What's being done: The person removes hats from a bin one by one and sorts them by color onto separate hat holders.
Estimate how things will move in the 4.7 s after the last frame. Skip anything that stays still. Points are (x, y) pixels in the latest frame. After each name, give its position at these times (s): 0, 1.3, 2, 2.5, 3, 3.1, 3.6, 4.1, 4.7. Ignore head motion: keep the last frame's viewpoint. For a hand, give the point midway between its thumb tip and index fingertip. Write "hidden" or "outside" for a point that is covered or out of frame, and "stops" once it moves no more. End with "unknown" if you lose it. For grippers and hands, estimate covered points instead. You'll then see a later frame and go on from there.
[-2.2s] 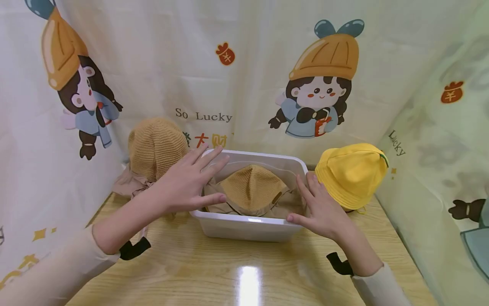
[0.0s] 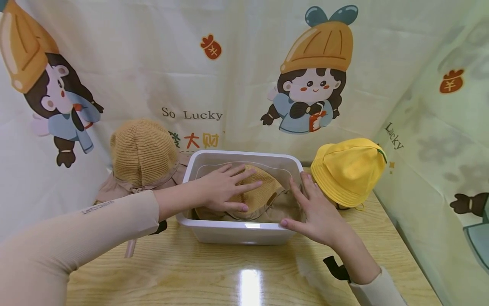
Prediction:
tan straw hat with fabric brim: (254, 196) (254, 196) (252, 196) (253, 195) (251, 192) (251, 190) (248, 183) (242, 172) (227, 157)
left hand: (254, 197) (250, 198) (245, 182) (245, 184) (241, 177) (241, 175) (240, 165) (234, 147) (205, 116)

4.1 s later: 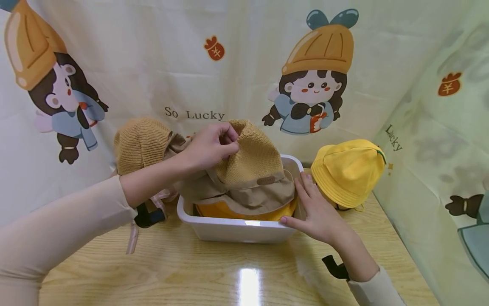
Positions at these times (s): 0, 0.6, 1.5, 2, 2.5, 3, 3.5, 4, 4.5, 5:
tan straw hat with fabric brim: (244, 168) (229, 156) (178, 123) (148, 102) (144, 112) (142, 113) (144, 114) (144, 115) (142, 114) (139, 115)
left hand: (236, 145) (209, 115) (153, 75) (122, 56) (122, 68) (119, 73) (122, 76) (124, 78) (128, 80) (130, 85)
right hand: (290, 200) (290, 200) (290, 200) (288, 199) (277, 190) (207, 130) (171, 97) (159, 91) (148, 86) (141, 92)

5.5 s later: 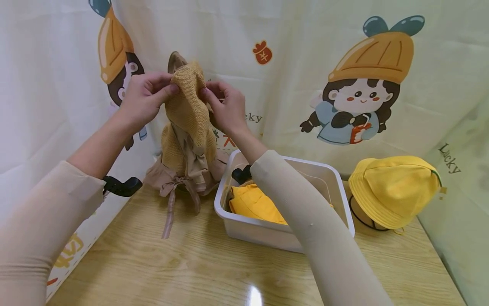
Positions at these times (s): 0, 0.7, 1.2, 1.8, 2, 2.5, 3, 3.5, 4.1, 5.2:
tan straw hat with fabric brim: (189, 114) (188, 124) (189, 134) (187, 139) (187, 140) (187, 143) (187, 147) stops
left hand: (179, 82) (168, 80) (170, 92) (169, 99) (169, 101) (167, 105) (166, 110) (167, 113) (170, 117) unknown
right hand: (200, 86) (212, 86) (215, 99) (211, 107) (211, 109) (209, 113) (207, 116) (207, 120) (207, 123) (183, 118)

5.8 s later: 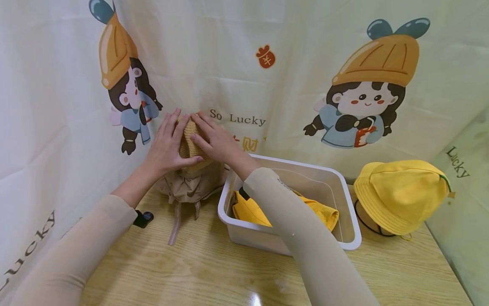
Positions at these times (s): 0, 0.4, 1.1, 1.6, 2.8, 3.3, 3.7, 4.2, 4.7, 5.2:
left hand: (193, 136) (194, 137) (192, 143) (188, 142) (190, 140) (190, 144) (190, 144) (188, 143) (188, 145) (196, 150)
right hand: (188, 124) (190, 125) (190, 128) (188, 130) (191, 131) (188, 135) (186, 138) (184, 141) (186, 144) (208, 144)

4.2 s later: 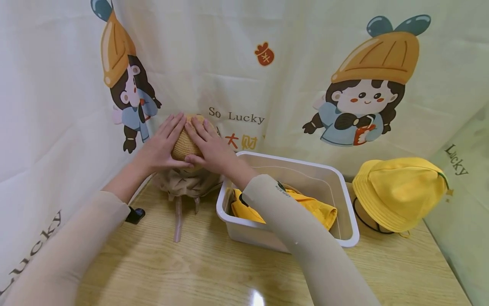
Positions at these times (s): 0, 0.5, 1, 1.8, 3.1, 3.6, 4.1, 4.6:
tan straw hat with fabric brim: (184, 151) (185, 153) (193, 156) stops
yellow bucket hat with green tab: (307, 208) (307, 208) (307, 208) (307, 208) (307, 208) (307, 208) (287, 213) (288, 215)
left hand: (187, 142) (187, 143) (195, 149) (243, 201) unknown
right hand: (183, 140) (185, 142) (207, 142) unknown

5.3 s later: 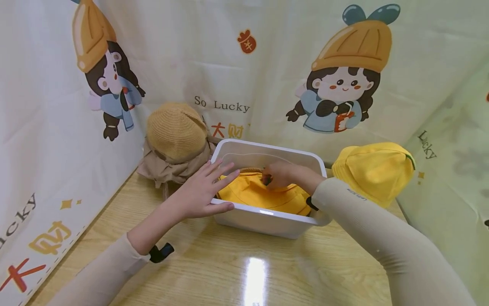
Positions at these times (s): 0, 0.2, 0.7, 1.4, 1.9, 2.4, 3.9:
yellow bucket hat with green tab: (264, 194) (264, 194) (270, 190) (274, 180) (279, 171) (288, 163) (316, 157)
right hand: (267, 188) (264, 188) (267, 172) (280, 157) (289, 148) (299, 140) (343, 115)

